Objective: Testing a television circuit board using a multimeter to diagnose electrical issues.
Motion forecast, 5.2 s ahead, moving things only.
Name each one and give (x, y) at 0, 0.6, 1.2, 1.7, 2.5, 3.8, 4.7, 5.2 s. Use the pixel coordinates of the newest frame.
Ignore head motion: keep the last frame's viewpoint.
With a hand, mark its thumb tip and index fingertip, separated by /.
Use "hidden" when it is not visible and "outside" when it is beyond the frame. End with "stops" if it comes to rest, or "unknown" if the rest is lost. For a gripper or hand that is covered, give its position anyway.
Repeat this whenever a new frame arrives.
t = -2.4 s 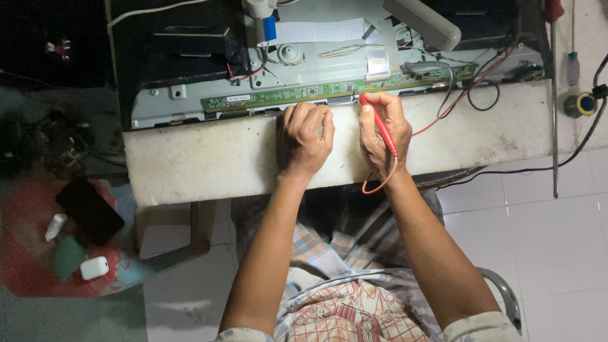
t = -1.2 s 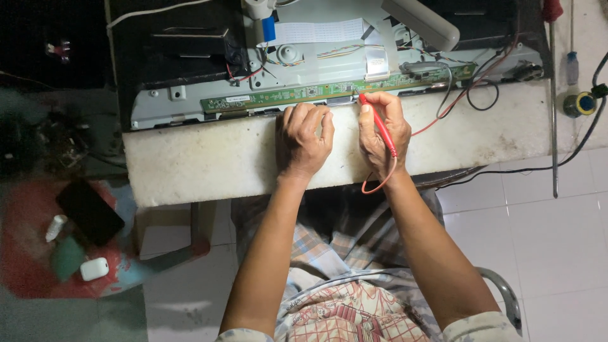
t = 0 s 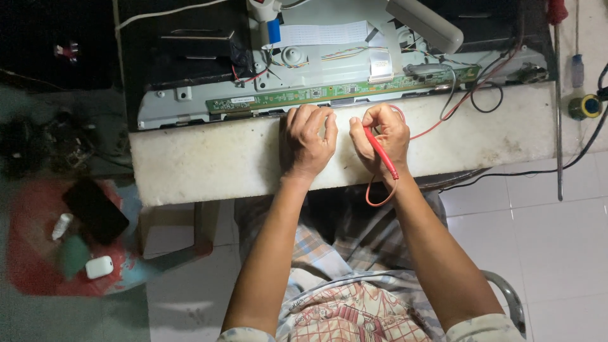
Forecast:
red multimeter probe: (381, 152) (381, 152) (379, 139) (360, 140) (353, 139) stops
left hand: (332, 115)/(331, 115) (331, 115)/(331, 115) (333, 114)/(332, 115) (334, 115)/(333, 115) (333, 114)/(332, 115) (332, 116)/(332, 115) (317, 110)/(313, 109) (317, 110)/(313, 110)
right hand: (355, 120)/(366, 127) (355, 120)/(367, 127) (354, 111)/(348, 105) (340, 131)/(338, 119) (341, 128)/(339, 122) (341, 124)/(339, 118) stops

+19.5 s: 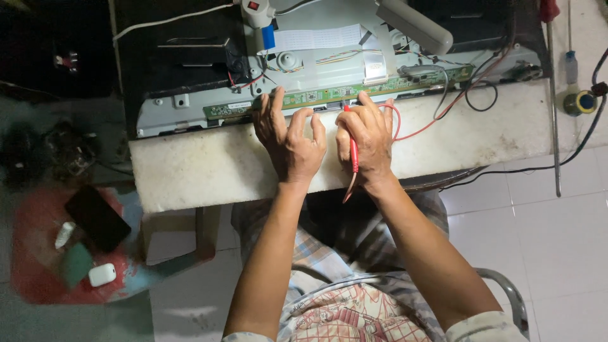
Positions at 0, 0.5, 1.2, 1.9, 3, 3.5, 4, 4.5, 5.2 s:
red multimeter probe: (351, 141) (352, 141) (413, 133) (424, 109) (372, 173) (373, 172) (372, 172) (364, 156) (367, 135)
black multimeter probe: (421, 71) (421, 71) (421, 71) (421, 71) (215, 30) (233, 29) (236, 32) (234, 28) (240, 32)
left hand: (312, 114)/(310, 114) (283, 102)/(282, 97) (275, 104)/(274, 99) (282, 111)/(284, 104) (205, 2)/(209, 12) (235, 5)/(231, 19) (238, 11)/(236, 18) (251, 9)/(230, 2) (288, 114)/(275, 126)
right hand: (339, 124)/(339, 124) (338, 125)/(340, 123) (418, 113)/(427, 93) (417, 78)/(408, 64) (358, 155)/(348, 140) (358, 154)/(349, 140) (357, 155)/(348, 140) (350, 139)/(350, 134) (352, 117)/(358, 114)

